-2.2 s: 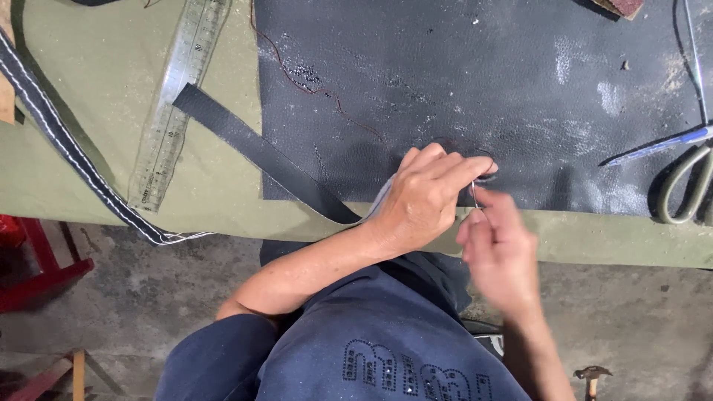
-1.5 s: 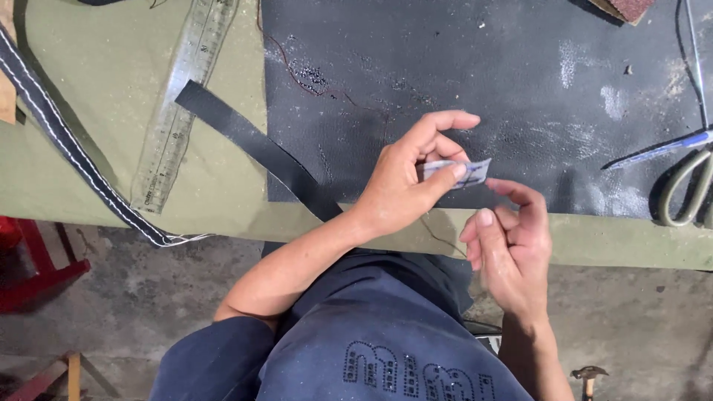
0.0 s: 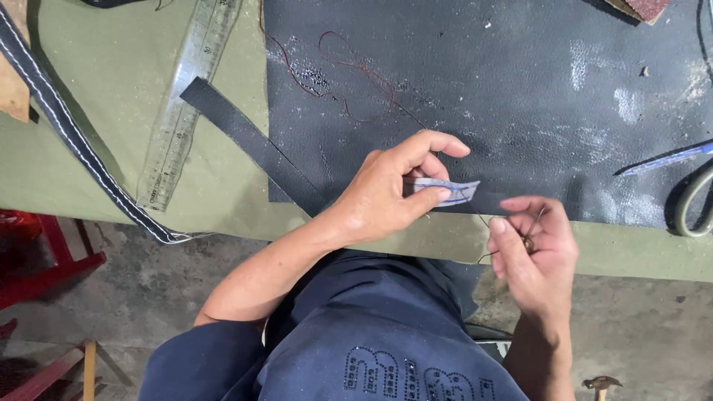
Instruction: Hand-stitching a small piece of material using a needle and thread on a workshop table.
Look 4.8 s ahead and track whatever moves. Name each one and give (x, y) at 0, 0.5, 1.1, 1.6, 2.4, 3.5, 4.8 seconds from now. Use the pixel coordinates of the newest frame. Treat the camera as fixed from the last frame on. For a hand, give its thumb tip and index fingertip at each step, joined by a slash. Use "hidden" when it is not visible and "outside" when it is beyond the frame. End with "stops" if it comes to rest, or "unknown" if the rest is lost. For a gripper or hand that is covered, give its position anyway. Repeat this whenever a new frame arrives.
black leather strip with pale backing: (312, 200) (314, 201) (320, 204) (328, 213) (333, 216) (341, 225) (336, 219)
wooden-handled stitching awl: (526, 242) (465, 231) (463, 227) (462, 221) (472, 217) (476, 226) (474, 219)
dark red thread: (390, 95) (393, 96) (395, 98) (396, 98) (395, 101) (401, 122) (395, 132)
left hand: (439, 196)/(463, 155) (441, 207)/(470, 161) (443, 207)/(476, 160) (441, 206)/(472, 146) (469, 227)/(467, 176) (465, 220)/(480, 174) (440, 204)/(449, 149)
right hand: (496, 220)/(507, 210) (470, 241)/(456, 199) (467, 236)/(460, 210) (464, 226)/(460, 208) (480, 228)/(479, 204) (484, 233)/(480, 217) (476, 225)/(478, 212)

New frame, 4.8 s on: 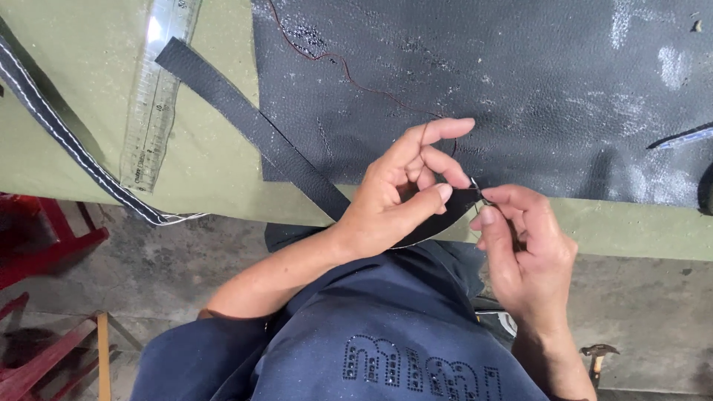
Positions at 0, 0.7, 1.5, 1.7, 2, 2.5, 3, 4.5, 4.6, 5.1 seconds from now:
black leather strip with pale backing: (335, 204) (348, 220) (336, 209) (335, 207) (330, 201) (326, 196) (327, 196) (323, 195) (324, 196) (346, 215)
wooden-handled stitching awl: (487, 204) (488, 208) (478, 224) (479, 224) (484, 226) (475, 227) (471, 222) (466, 212) (466, 213) (478, 211)
left hand: (451, 189)/(464, 126) (480, 204)/(476, 152) (440, 188)/(477, 145) (447, 198)/(483, 146) (441, 200)/(482, 143) (441, 203)/(479, 132) (447, 200)/(483, 133) (442, 212)/(448, 115) (446, 202)/(440, 107) (459, 219)/(430, 126)
right hand: (489, 210)/(492, 196) (484, 215)/(491, 200) (484, 235)/(467, 207) (485, 234)/(472, 209) (489, 236)/(473, 207) (482, 238)/(463, 212) (476, 232)/(458, 205) (477, 221)/(472, 210) (474, 221)/(469, 211) (490, 213)/(485, 201)

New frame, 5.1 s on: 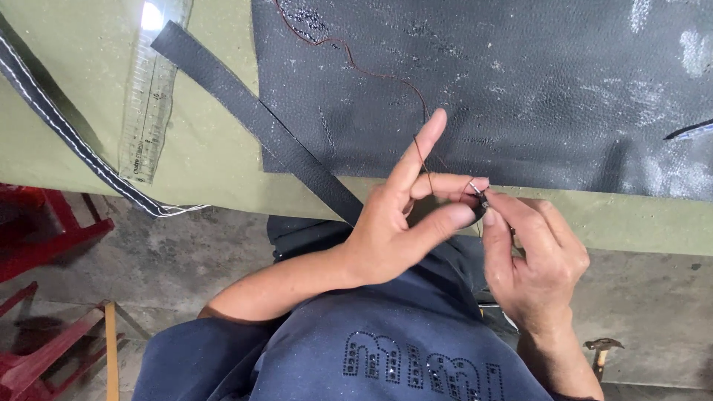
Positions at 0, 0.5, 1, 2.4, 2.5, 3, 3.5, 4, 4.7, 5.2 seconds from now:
black leather strip with pale backing: (348, 208) (355, 214) (348, 209) (348, 201) (345, 201) (343, 198) (345, 202) (312, 177) (329, 198) (330, 199)
wooden-handled stitching awl: (485, 205) (486, 208) (503, 236) (495, 220) (508, 256) (500, 243) (506, 231) (535, 209) (537, 238) (552, 240)
dark red thread: (414, 90) (419, 94) (430, 133) (427, 129) (414, 109) (371, 85) (457, 107) (355, 79) (399, 104) (407, 104)
left hand: (465, 213)/(436, 116) (487, 230)/(459, 99) (453, 219)/(453, 96) (458, 183)/(541, 115) (479, 191)/(529, 92) (474, 161)/(529, 104) (475, 166)/(515, 112) (445, 120)/(455, 50) (470, 213)/(493, 126) (454, 212)/(524, 150)
right hand: (497, 206)/(492, 194) (507, 208)/(492, 196) (487, 219)/(490, 210) (499, 229)/(489, 235) (508, 237)/(482, 236) (500, 214)/(491, 214) (503, 210)/(501, 213) (530, 220)/(529, 219) (502, 204)/(514, 196) (511, 212)/(522, 208)

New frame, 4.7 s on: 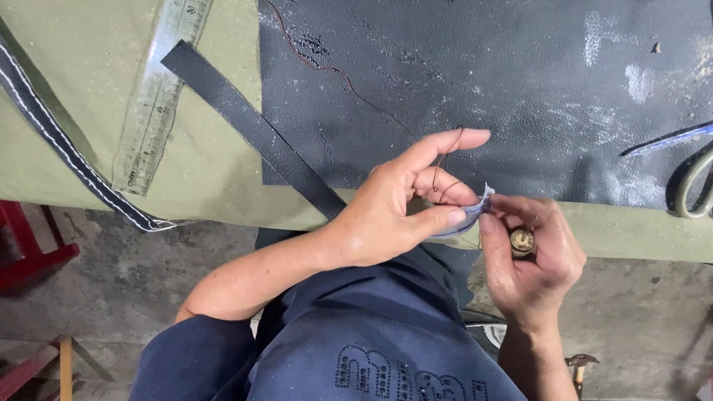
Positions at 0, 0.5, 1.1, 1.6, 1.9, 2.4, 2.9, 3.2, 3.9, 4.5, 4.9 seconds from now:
black leather strip with pale backing: (330, 205) (332, 206) (340, 209) (352, 212) (356, 212) (359, 213) (360, 215) (357, 217) (378, 217) stops
wooden-handled stitching awl: (521, 239) (534, 240) (544, 227) (539, 284) (530, 286) (534, 301) (536, 318) (532, 319) (560, 274) (544, 270) (550, 274)
dark red thread: (396, 119) (403, 119) (415, 79) (421, 82) (425, 86) (425, 94) (422, 97) (421, 98) (440, 103) (425, 110) (426, 112)
left hand: (464, 214)/(480, 137) (448, 215)/(509, 157) (314, 32)/(303, 33) (487, 206)/(497, 215) (493, 225)/(494, 232) (493, 242)/(490, 248) (493, 246)/(486, 259) (496, 246)/(493, 255) (514, 242)/(510, 249) (496, 256)/(492, 259) (492, 252)/(491, 263)
right hand: (488, 210)/(498, 202) (497, 216)/(507, 213) (520, 199)/(527, 202) (512, 222)/(516, 230) (506, 228)/(511, 230) (495, 243)/(519, 266) (511, 248)/(518, 262) (502, 257)/(523, 258) (548, 246)/(545, 244) (520, 258)/(510, 262) (528, 269)/(509, 262)

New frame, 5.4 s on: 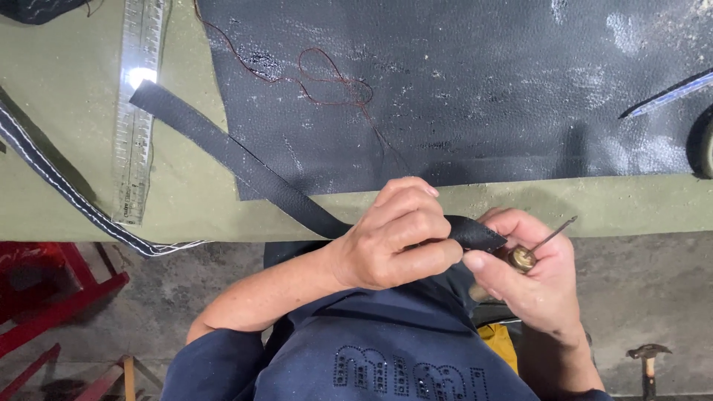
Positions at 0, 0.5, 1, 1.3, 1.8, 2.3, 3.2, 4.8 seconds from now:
black leather strip with pale backing: (332, 227) (333, 229) (327, 225) (328, 225) (332, 224) (338, 224) (341, 224) (294, 202)
wooden-handled stitching awl: (520, 258) (533, 257) (522, 248) (538, 242) (524, 245) (538, 236) (489, 234) hidden
dark red thread: (363, 105) (365, 107) (361, 109) (355, 115) (362, 116) (364, 113) (362, 112) (347, 112)
left hand: (455, 240)/(452, 249) (463, 236)/(469, 243) (456, 225)/(476, 198) (457, 233)/(477, 186) (471, 229)/(480, 174) (470, 225)/(479, 176) (464, 214)/(472, 173) (397, 174)/(407, 144)
right hand: (471, 258)/(480, 248) (498, 244)/(496, 245) (518, 206)/(515, 223) (503, 221)/(495, 211) (503, 222)/(495, 228) (512, 220)/(504, 214) (494, 236)/(488, 232) unknown

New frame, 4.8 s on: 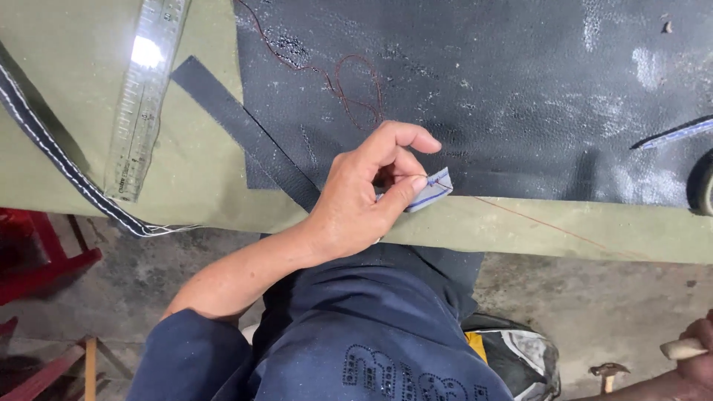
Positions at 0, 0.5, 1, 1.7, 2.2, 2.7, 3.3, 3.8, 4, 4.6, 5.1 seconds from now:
black leather strip with pale backing: (308, 197) (329, 215) (305, 190) (321, 202) (333, 206) (322, 202) (329, 210) (333, 214) stops
wooden-handled stitching awl: hidden (548, 279) (517, 226) (526, 225) (636, 285) (570, 265) (473, 260) (490, 278) (490, 277) (481, 277) (480, 272)
left hand: (415, 180)/(431, 152) (460, 226)/(491, 198) (429, 180)/(448, 165) (460, 203)/(493, 161) (462, 218)/(505, 177) (437, 211)/(471, 158) (449, 229)/(485, 164) (459, 231)/(487, 169) (455, 230)/(483, 168) stops

